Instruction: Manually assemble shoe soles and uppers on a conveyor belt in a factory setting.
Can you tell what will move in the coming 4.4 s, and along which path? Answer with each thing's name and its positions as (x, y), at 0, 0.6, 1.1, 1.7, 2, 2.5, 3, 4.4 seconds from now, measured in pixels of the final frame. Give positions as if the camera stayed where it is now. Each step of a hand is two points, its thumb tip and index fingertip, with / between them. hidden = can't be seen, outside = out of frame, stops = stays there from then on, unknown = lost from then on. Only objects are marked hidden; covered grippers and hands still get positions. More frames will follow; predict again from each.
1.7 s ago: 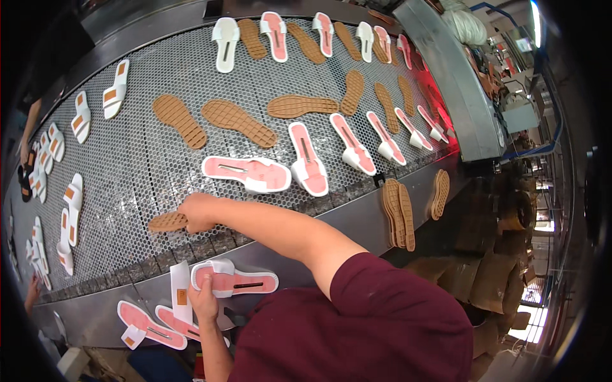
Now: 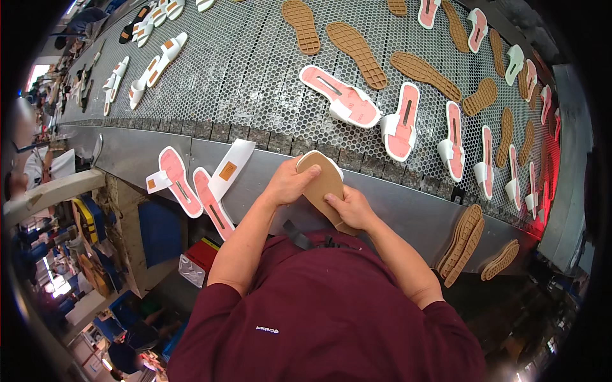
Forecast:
white sandal upper with pink underside: (325, 164) (333, 181) (320, 172) (324, 178) (328, 179) (324, 165) (198, 66) (198, 66)
brown rubber sole: (325, 191) (327, 199) (319, 186) (329, 193) (333, 193) (333, 187) (212, 64) hidden
white sandal upper with pink underside: (340, 96) (340, 96) (340, 96) (340, 96) (340, 96) (340, 96) (340, 96) (259, 114)
left hand: (318, 169)/(321, 163) (320, 173)/(318, 168) (366, 225)/(379, 201) (372, 221)/(378, 189) (375, 222)/(381, 191) (377, 215)/(384, 186) (341, 139)/(349, 148) (208, 146)/(215, 140)
right hand: (327, 196)/(325, 193) (337, 212)/(339, 207) (362, 207)/(360, 194) (385, 195)/(373, 203) (385, 199)/(375, 203) (394, 202)/(392, 181) (372, 88)/(373, 88) (336, 65)/(345, 44)

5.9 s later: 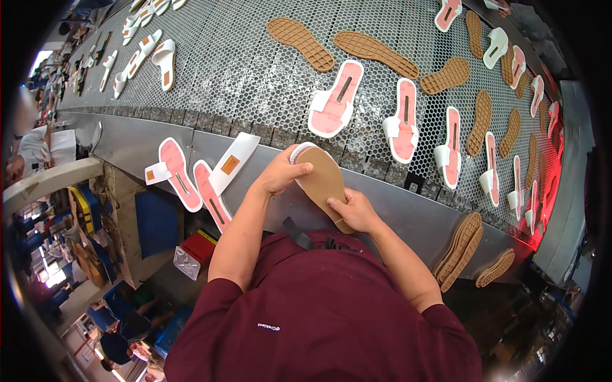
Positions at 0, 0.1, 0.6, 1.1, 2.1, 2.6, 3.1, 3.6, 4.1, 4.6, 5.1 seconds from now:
white sandal upper with pink underside: (308, 149) (316, 152) (329, 156) (336, 164) (336, 178) (342, 179) (351, 185) (357, 196) (360, 207) (364, 215) (306, 127)
brown rubber sole: (325, 187) (325, 188) (329, 189) (336, 194) (325, 192) (324, 195) (331, 197) (335, 206) (338, 217) (345, 220) (316, 131)
left hand: (312, 165)/(312, 149) (315, 165)/(315, 150) (321, 164)/(322, 155) (327, 172)/(329, 164) (363, 226)/(371, 199) (374, 222)/(383, 192) (379, 225)/(385, 192) (384, 232)/(389, 200) (393, 234)/(397, 205) (405, 239)/(409, 211) (256, 158)/(297, 142)
right hand: (330, 200)/(327, 195) (329, 200)/(328, 196) (334, 201)/(332, 198) (340, 204)/(336, 202) (371, 213)/(370, 205) (391, 199)/(379, 202) (398, 202)/(383, 205) (402, 213)/(391, 217) (402, 215)/(399, 211) (414, 213)/(410, 207) (358, 175)/(369, 156)

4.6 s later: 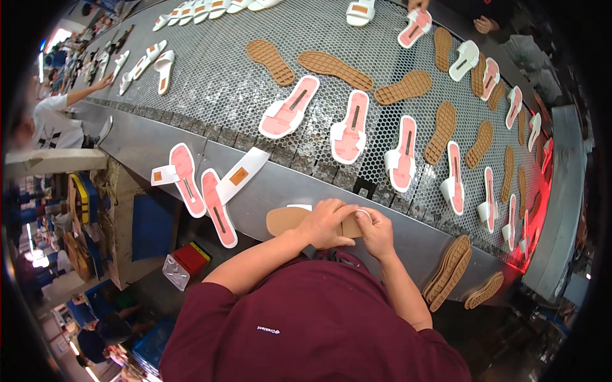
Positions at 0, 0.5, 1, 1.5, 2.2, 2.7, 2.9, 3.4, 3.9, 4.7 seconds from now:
white sandal upper with pink underside: (302, 207) (236, 121) (212, 87) (202, 74) stops
brown rubber sole: (298, 222) (252, 136) hidden hidden hidden hidden hidden hidden hidden hidden
white sandal upper with pink underside: (290, 107) (290, 107) (290, 107) (285, 111) (255, 155) (283, 189) (296, 196) (337, 208) (349, 180) (365, 197)
brown rubber sole: (271, 62) (271, 62) (271, 62) (271, 62) (271, 62) (274, 64) (299, 77) (364, 214) (354, 216) (362, 221)
left hand: (350, 238)/(351, 209) (214, 149)/(252, 143) (216, 101)/(222, 96) (275, 140)/(276, 145) (228, 141)/(241, 142) (279, 177)/(284, 173) (288, 180)/(294, 176) (333, 185)/(336, 176) (349, 193)/(347, 183) (358, 196)/(360, 193)
right hand: (360, 213)/(357, 209) (287, 163)/(290, 144) (277, 144)/(277, 116) (285, 113)/(284, 96) (272, 139)/(283, 143) (275, 82)/(286, 65) (311, 91)/(304, 80) (364, 226)/(359, 220) (354, 230)/(351, 225) (361, 234)/(358, 233)

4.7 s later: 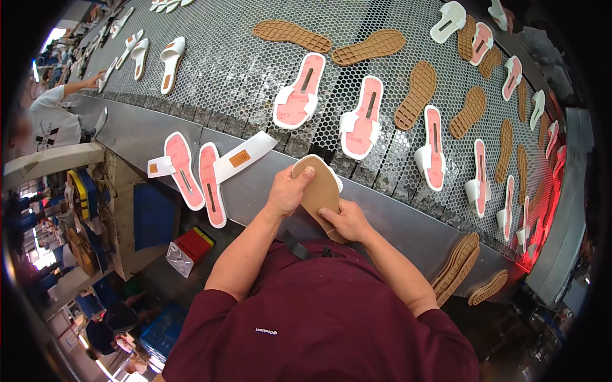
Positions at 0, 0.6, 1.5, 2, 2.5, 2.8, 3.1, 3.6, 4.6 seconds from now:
white sandal upper with pink underside: (328, 170) (333, 182) (319, 189) (323, 191) (328, 191) (203, 71) (187, 64) stops
brown rubber sole: (320, 196) (323, 201) (321, 207) (327, 211) (341, 217) hidden hidden hidden hidden
white sandal upper with pink underside: (300, 92) (300, 92) (300, 92) (300, 92) (300, 92) (300, 92) (300, 92) (256, 108) (363, 184)
brown rubber sole: (292, 35) (292, 35) (292, 35) (292, 35) (292, 35) (292, 35) (292, 35) (288, 20) (372, 211)
left hand: (312, 169)/(318, 165) (318, 173)/(318, 167) (362, 231)/(367, 199) (367, 232)/(373, 203) (375, 239)/(381, 212) (211, 122)/(177, 120) (290, 128)/(293, 134) (237, 149)/(241, 148) (367, 187)/(363, 171)
right hand: (321, 211)/(322, 209) (327, 219)/(329, 218) (376, 206)/(364, 209) (381, 210)/(368, 215) (397, 222)/(393, 202) (385, 126)/(399, 100) (327, 56)/(334, 30) (302, 36)/(310, 26) (375, 224)/(368, 219)

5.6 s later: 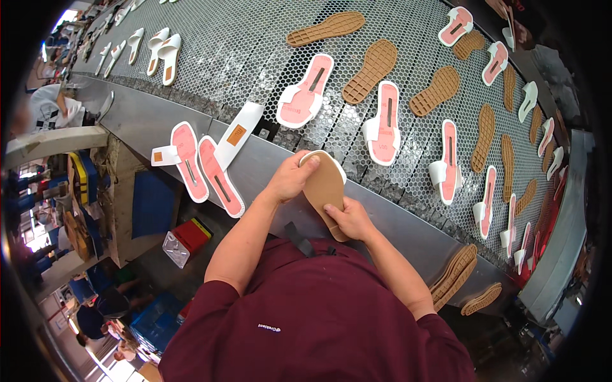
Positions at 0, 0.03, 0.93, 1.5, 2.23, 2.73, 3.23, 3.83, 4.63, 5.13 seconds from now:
white sandal upper with pink underside: (331, 160) (331, 161) (345, 186) (329, 191) (326, 194) (329, 198) (238, 75) (188, 29) stops
brown rubber sole: (325, 192) (326, 192) (337, 209) (326, 208) (331, 213) (337, 220) hidden hidden hidden hidden
white sandal upper with pink underside: (305, 92) (305, 92) (305, 92) (305, 92) (305, 92) (305, 92) (305, 92) (302, 90) (309, 83) (278, 70)
brown rubber sole: (326, 29) (326, 29) (326, 29) (326, 29) (326, 29) (326, 29) (326, 29) (328, 25) (358, 3) (455, 183)
left hand: (319, 162)/(321, 159) (319, 162)/(322, 160) (335, 185)/(334, 182) (356, 243)/(368, 216) (369, 240)/(377, 209) (378, 238)/(385, 215) (251, 123)/(207, 91) (278, 125)/(274, 129) (298, 107)/(302, 115) (252, 75)/(251, 73)
right hand: (327, 207)/(324, 203) (328, 207)/(325, 203) (343, 223)/(344, 221) (367, 222)/(367, 216) (392, 211)/(375, 216) (382, 226)/(382, 220) (403, 166)/(416, 139) (303, 40)/(316, 22) outside (452, 195)/(448, 175)

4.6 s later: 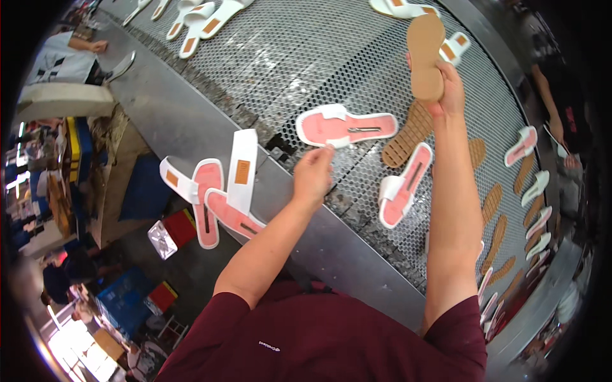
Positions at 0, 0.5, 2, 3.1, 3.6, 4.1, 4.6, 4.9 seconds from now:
white sandal upper with pink underside: (346, 127) (321, 108) (408, 268) (402, 288) (394, 296) (394, 299) (401, 306) (397, 310)
brown rubber sole: (426, 57) (449, 262) (389, 287) (386, 301) (389, 305) (380, 305) (388, 310) (385, 314)
left hand: (326, 148)/(326, 155) (291, 104)/(289, 98) (397, 272)/(397, 256) (399, 289)/(397, 278) (385, 305)/(390, 289) (396, 321)/(413, 305) (398, 324)/(416, 309) (402, 325)/(417, 313)
right hand: (436, 59)/(420, 49) (442, 272)/(444, 252) (382, 290)/(377, 283) (386, 301)/(382, 296) (402, 305)/(404, 298) (415, 303)/(404, 299) (417, 312)/(405, 311) (407, 318)/(405, 314)

